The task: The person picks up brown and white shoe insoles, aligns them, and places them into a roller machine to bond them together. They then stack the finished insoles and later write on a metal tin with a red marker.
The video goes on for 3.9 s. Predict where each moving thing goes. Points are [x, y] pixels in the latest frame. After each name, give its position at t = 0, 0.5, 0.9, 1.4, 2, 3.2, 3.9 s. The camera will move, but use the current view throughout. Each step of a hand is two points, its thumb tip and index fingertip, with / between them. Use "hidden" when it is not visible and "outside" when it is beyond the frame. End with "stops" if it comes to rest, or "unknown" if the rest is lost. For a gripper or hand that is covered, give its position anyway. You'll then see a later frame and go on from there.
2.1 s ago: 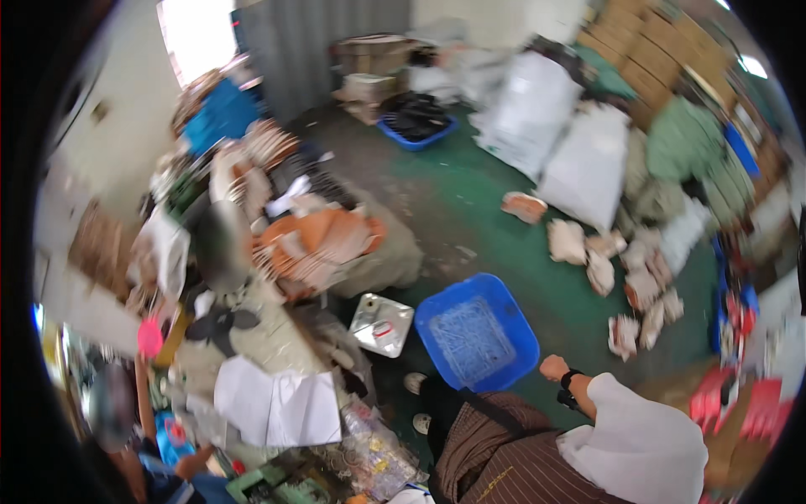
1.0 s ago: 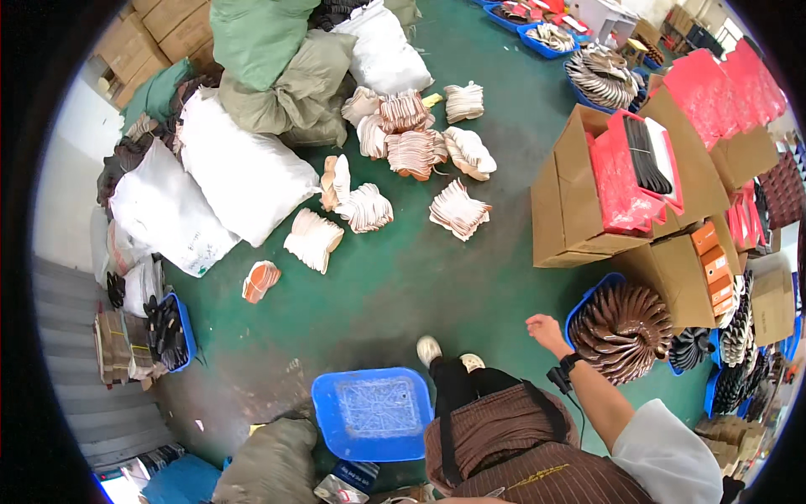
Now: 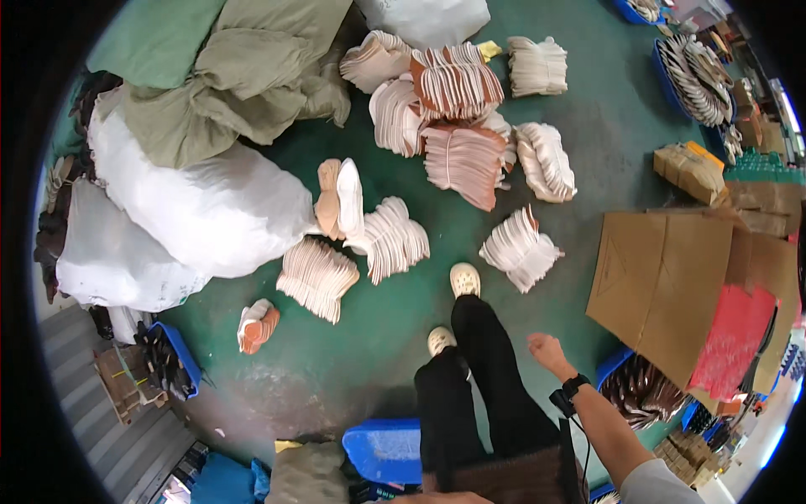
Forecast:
brown and white pointed insole bundle: [393, 238] [393, 238] [395, 234] [408, 229] [407, 243] [422, 251] [422, 251]
brown and white insole bundle: [463, 164] [463, 164] [463, 164] [463, 164] [463, 164] [463, 164] [471, 183]
left hand: outside [377, 302]/[360, 287] [386, 268]/[373, 259] [381, 272]/[376, 256] [377, 259]/[379, 255] [368, 253]/[372, 259] [398, 167]/[372, 150]
right hand: [530, 344]/[526, 339] [474, 262]/[473, 259] [429, 249]/[430, 243] [448, 228]/[442, 210] [444, 238]/[442, 223] [510, 246]/[524, 227] [475, 219]/[501, 200]

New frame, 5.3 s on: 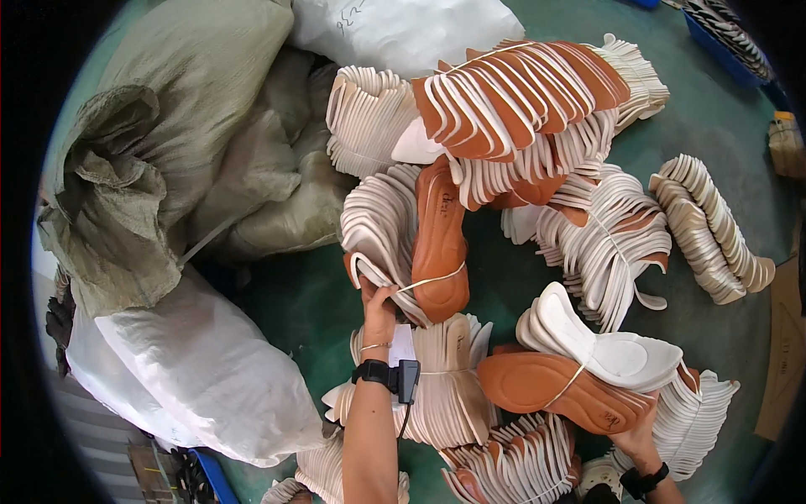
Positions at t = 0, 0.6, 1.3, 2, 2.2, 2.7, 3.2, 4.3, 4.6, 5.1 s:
brown and white insole bundle with protruding white insole: [602, 239] [602, 239] [608, 243] [662, 241] [660, 241] [657, 244] [640, 259] hidden hidden hidden
brown and white insole bundle: [579, 368] [567, 372] [511, 371] [511, 371] [511, 371] [511, 371] [511, 371] hidden hidden hidden
brown and white insole bundle: [405, 239] [399, 244] [284, 280] [284, 280] [284, 280] [284, 280] [284, 280] [284, 280] hidden hidden
left hand: [392, 288]/[374, 260] [378, 292]/[377, 289] [333, 385]/[306, 365] [374, 467]/[346, 441] [383, 475]/[359, 448] [409, 492]/[397, 471] outside/[458, 499] unknown
right hand: [622, 412]/[618, 380] [598, 429]/[621, 387] [644, 265]/[638, 265] [605, 279]/[674, 240] [595, 289]/[668, 247] [591, 287]/[660, 242] [626, 279]/[698, 251] unknown

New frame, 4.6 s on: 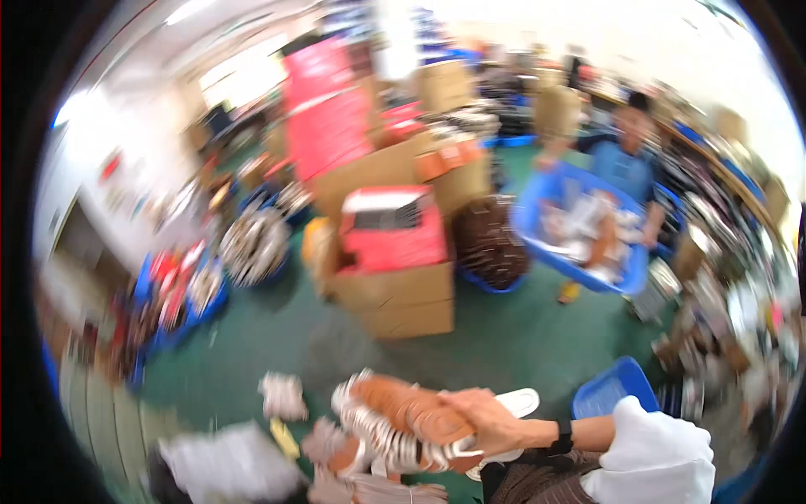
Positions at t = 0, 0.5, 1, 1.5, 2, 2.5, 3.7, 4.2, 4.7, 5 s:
blue plastic basin: [615, 391] [615, 391] [615, 391] [615, 391] [615, 391] [615, 391] [615, 391] [615, 391] [615, 391] [624, 410]
brown and white insole bundle with protruding white insole: [405, 422] [650, 378] [721, 360] [726, 327] [742, 284] [767, 285] [739, 330] [741, 301] stops
brown and white insole bundle: [378, 491] [531, 392] [638, 357] [663, 320] [662, 266] [707, 280] [756, 325] stops
left hand: outside [576, 398]/[558, 385] [647, 375]/[638, 344] [663, 320]/[657, 294] [668, 262]/[659, 248] [711, 265]/[708, 259] [732, 310]/[729, 303] [626, 271]/[621, 272] [621, 296]/[633, 295] [608, 288]/[611, 291]
right hand: [460, 448]/[443, 394] [634, 412]/[663, 372] [701, 388]/[729, 375] [708, 356]/[733, 355] [728, 315]/[750, 312] [754, 315]/[771, 300] [744, 358]/[736, 365] [710, 377]/[705, 378] [584, 375]/[567, 369] [585, 384]/[582, 384]

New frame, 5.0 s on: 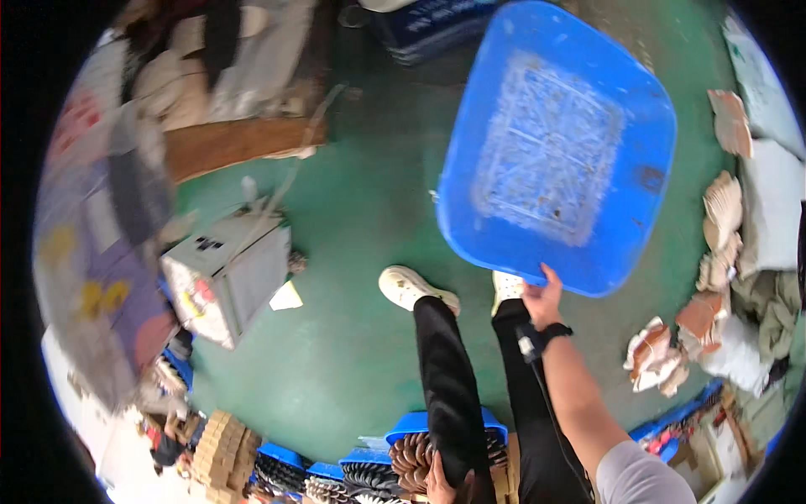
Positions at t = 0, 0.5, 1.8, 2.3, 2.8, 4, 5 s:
blue plastic basin: [554, 149] [589, 381] [187, 334] [153, 390] stops
left hand: [455, 472]/[435, 451] [495, 440]/[471, 402] [277, 404]/[267, 390] [262, 424]/[247, 411] unknown
right hand: [545, 266]/[543, 264] [658, 358]/[654, 355] [296, 354]/[312, 318] unknown

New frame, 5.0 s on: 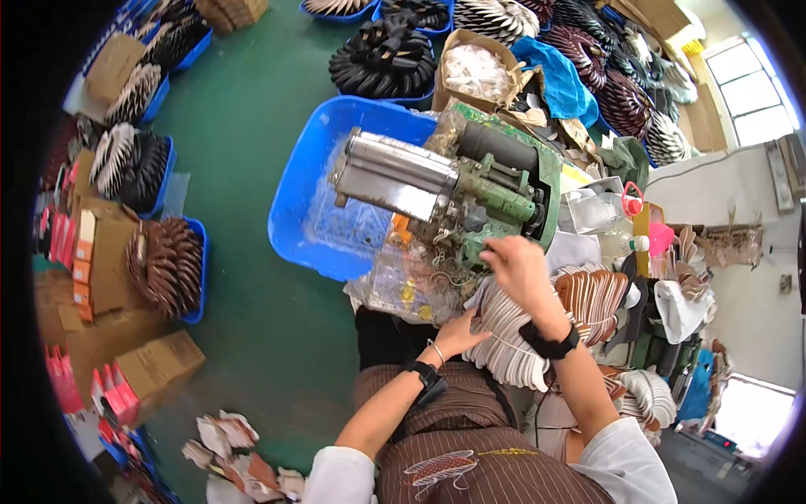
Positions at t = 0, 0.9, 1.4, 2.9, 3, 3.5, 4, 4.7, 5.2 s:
metal tin with red handle: [463, 374] [463, 374] [463, 374] [463, 374] [463, 374] [463, 374] [461, 386] [458, 409] [430, 429]
brown and white insole bundle with protruding white insole: [514, 330] [516, 326] [511, 327] [627, 331] [626, 324] [632, 318] stops
left hand: [490, 335]/[475, 305] [492, 337]/[477, 308] [487, 335]/[468, 309] [471, 379]/[478, 355] [424, 367]/[428, 344] [410, 370]/[415, 361] [435, 362]/[438, 360] [434, 404]/[432, 401] [464, 489]/[450, 482]
right hand: [487, 259]/[489, 244] [490, 221]/[508, 223] [522, 220]/[528, 232] [620, 351]/[631, 355] [598, 361]/[609, 365] [391, 440]/[392, 437] [330, 463]/[328, 461] [364, 443]/[361, 440] [441, 438]/[423, 435]

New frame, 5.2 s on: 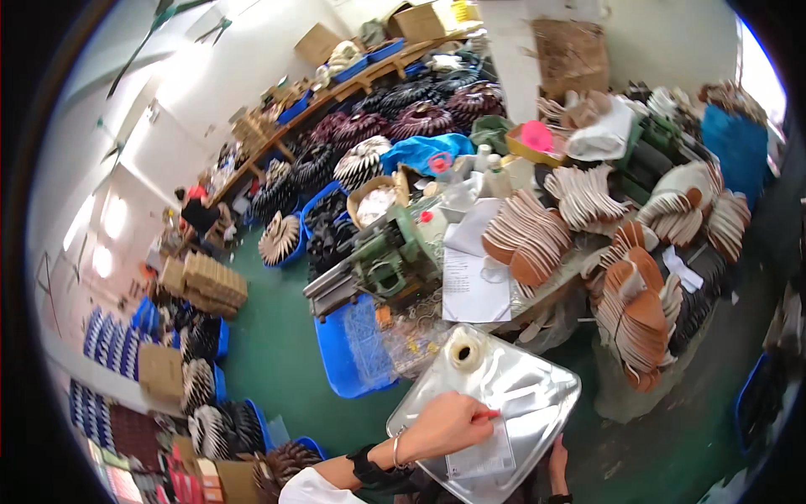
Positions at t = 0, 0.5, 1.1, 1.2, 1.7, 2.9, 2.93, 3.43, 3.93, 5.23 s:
metal tin with red handle: [486, 413] [474, 357] [477, 331] [479, 329] [486, 323] [486, 318] [486, 318] [490, 323] [493, 330] [462, 371]
left hand: [488, 419]/[476, 423] [406, 316]/[396, 334] [381, 278]/[379, 296] [379, 276]/[377, 293] [368, 272]/[366, 289] [365, 272]/[364, 290] [365, 272]/[364, 290] [366, 272]/[364, 290] [371, 273]/[367, 290] [404, 322]/[392, 335]
right hand: [563, 433]/[545, 444] [596, 396]/[586, 422] [616, 353]/[604, 384] [623, 345]/[610, 379] [637, 304]/[625, 344] [621, 287]/[616, 338] [622, 287]/[616, 338] [635, 299]/[624, 342] [640, 320]/[626, 349] [551, 428]/[535, 438]

